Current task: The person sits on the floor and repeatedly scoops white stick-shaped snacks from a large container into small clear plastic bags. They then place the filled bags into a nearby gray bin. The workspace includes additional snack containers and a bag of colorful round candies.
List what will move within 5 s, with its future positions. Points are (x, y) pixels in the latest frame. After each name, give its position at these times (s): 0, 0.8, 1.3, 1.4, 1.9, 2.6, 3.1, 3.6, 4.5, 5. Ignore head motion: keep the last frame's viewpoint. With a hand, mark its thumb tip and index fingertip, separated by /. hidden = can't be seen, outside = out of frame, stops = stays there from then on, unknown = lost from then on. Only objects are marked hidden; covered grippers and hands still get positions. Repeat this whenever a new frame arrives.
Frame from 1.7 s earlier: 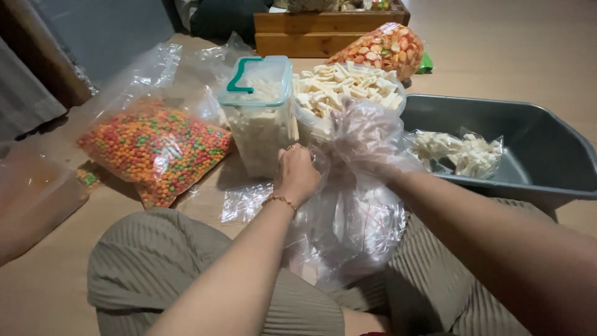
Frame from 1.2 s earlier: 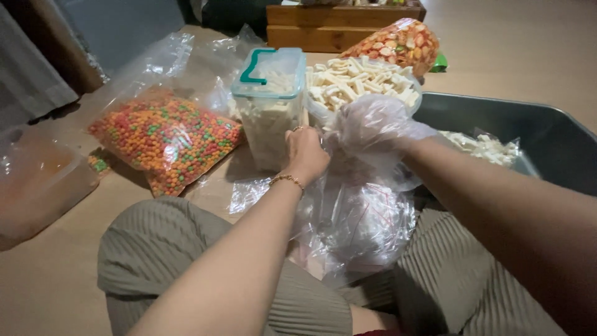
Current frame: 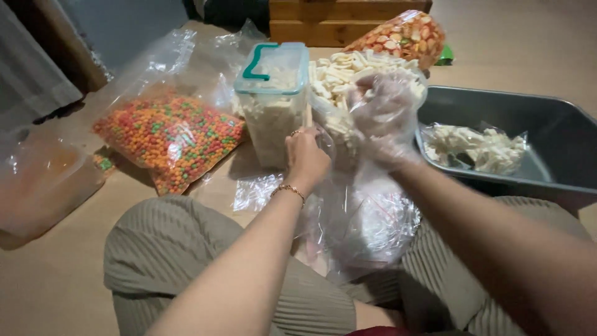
small clear plastic snack bag: (324, 146) (356, 163) (363, 170) (362, 172) (360, 180) (360, 181) (358, 185) (357, 184) (353, 185) (354, 179)
handful of white snack sticks: (366, 96) (363, 154) (365, 161) (368, 163) (359, 174) hidden hidden hidden hidden hidden
left hand: (312, 151)/(322, 139) (357, 166)/(358, 158) (357, 177)/(367, 168) (359, 182)/(365, 170) (360, 184)/(370, 177) (355, 182)/(363, 173) (361, 181)/(366, 182) (355, 185)/(360, 175) (355, 186)/(355, 177) (352, 179)/(357, 170)
right hand: (340, 99)/(341, 108) (353, 153)/(352, 153) (360, 172)/(358, 170) (366, 183)/(361, 173) (368, 189)/(363, 192) (360, 183)/(360, 188) (358, 186)/(359, 192) (358, 193)/(357, 194) (354, 187)/(348, 190) (351, 177)/(346, 180)

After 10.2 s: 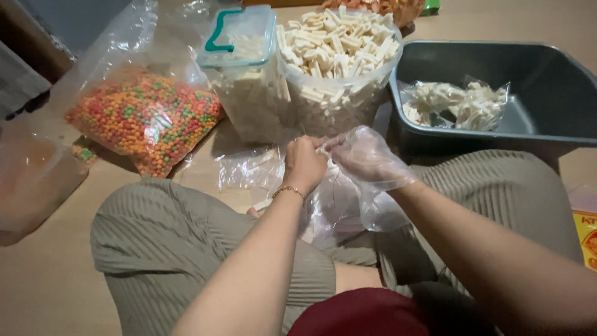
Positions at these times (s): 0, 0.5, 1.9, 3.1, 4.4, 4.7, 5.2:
small clear plastic snack bag: (325, 153) (327, 151) (317, 120) (313, 122) (336, 137) stops
handful of white snack sticks: hidden hidden hidden (350, 18) (343, 124) (345, 126) (331, 127)
left hand: (321, 155)/(326, 144) (322, 153)/(325, 140) (309, 120)/(313, 107) (309, 125)/(311, 117) (327, 141)/(330, 123) (326, 142)/(329, 127) (327, 136)/(331, 122)
right hand: (324, 147)/(318, 146) (334, 156)/(322, 148) (330, 56)/(325, 49) (327, 29)/(343, 10) (330, 98)/(339, 103) (343, 141)/(337, 111) (331, 134)/(323, 121)

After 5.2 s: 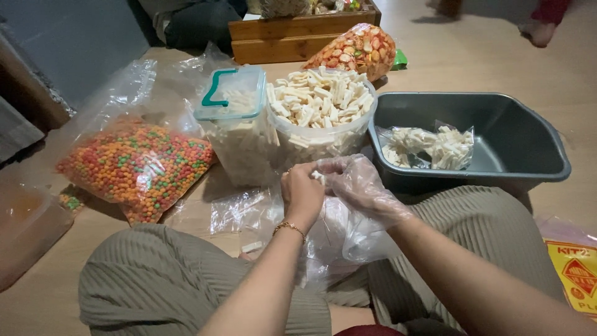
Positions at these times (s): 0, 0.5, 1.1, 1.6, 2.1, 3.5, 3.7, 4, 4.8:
small clear plastic snack bag: (324, 184) (322, 179) (315, 179) (332, 178) (305, 186) (313, 179) (330, 180) (309, 181) (298, 194)
left hand: (314, 182)/(317, 169) (312, 179)/(316, 161) (304, 177)/(311, 165) (329, 172)/(338, 164) (299, 186)/(304, 203) (231, 192)/(238, 201) (235, 188)/(225, 210) (278, 177)/(266, 187) (299, 192)/(303, 194)
right hand: (318, 182)/(310, 170) (324, 179)/(313, 169) (320, 196)/(314, 189) (311, 188)/(310, 186) (326, 179)/(313, 176) (349, 183)/(337, 187) (341, 177)/(334, 180) (320, 183)/(314, 187) (351, 195)/(325, 200)

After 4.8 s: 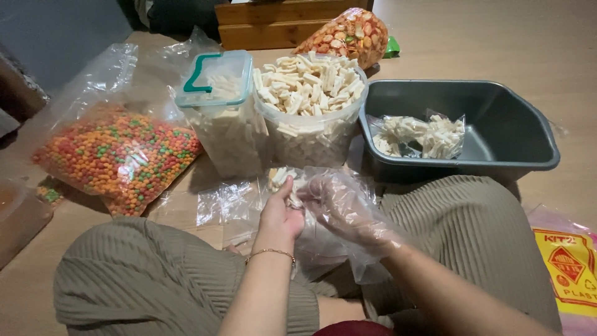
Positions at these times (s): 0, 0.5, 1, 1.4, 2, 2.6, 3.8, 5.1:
small clear plastic snack bag: (286, 185) (294, 165) (288, 166) (288, 176) (279, 183) (283, 186) (262, 178) (270, 174)
left hand: (288, 183)/(292, 185) (290, 179)/(288, 174) (294, 166)/(292, 171) (275, 160)/(287, 171) (243, 168)/(280, 169) (268, 149)/(286, 169) (245, 176)/(264, 179) (265, 172)/(264, 169)
right hand: (340, 185)/(313, 190) (334, 173)/(320, 167) (340, 179)/(313, 189) (318, 184)/(296, 194) (291, 185)/(278, 183) (293, 187)/(275, 165) (285, 111)/(297, 112) (272, 149)/(284, 148)

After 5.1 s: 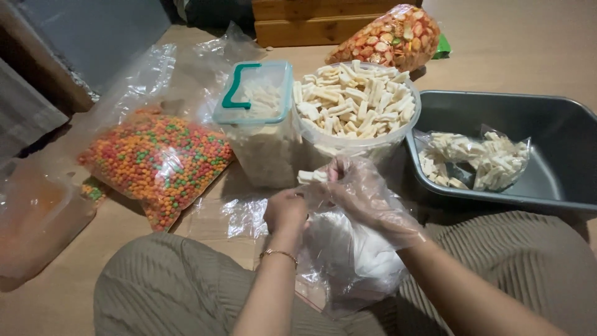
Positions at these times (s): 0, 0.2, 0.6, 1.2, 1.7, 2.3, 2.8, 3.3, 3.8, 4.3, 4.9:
small clear plastic snack bag: (306, 198) (301, 198) (305, 191) (306, 185) (310, 191) (312, 197) (322, 198) (323, 195) (323, 196) (328, 204) (338, 208)
handful of white snack sticks: (312, 176) (310, 188) (307, 183) (309, 181) (311, 189) hidden hidden hidden hidden hidden hidden
left hand: (301, 197)/(299, 192) (293, 189)/(298, 184) (291, 179)/(295, 176) (296, 177)/(297, 169) (303, 174)/(307, 166) (306, 184)/(305, 179) (313, 187)/(313, 181) (313, 180)/(313, 177) (333, 202)/(319, 194) (339, 187)/(332, 200) (335, 188)/(334, 187)
right hand: (315, 186)/(327, 185) (305, 192)/(318, 195) (311, 189)/(318, 197) (313, 188)/(308, 177) (304, 191)/(305, 183) (327, 206)/(311, 181) (332, 206)/(336, 209) (336, 216)/(335, 207) (343, 181)/(338, 170) (336, 177)/(335, 164) (341, 190)/(343, 186)

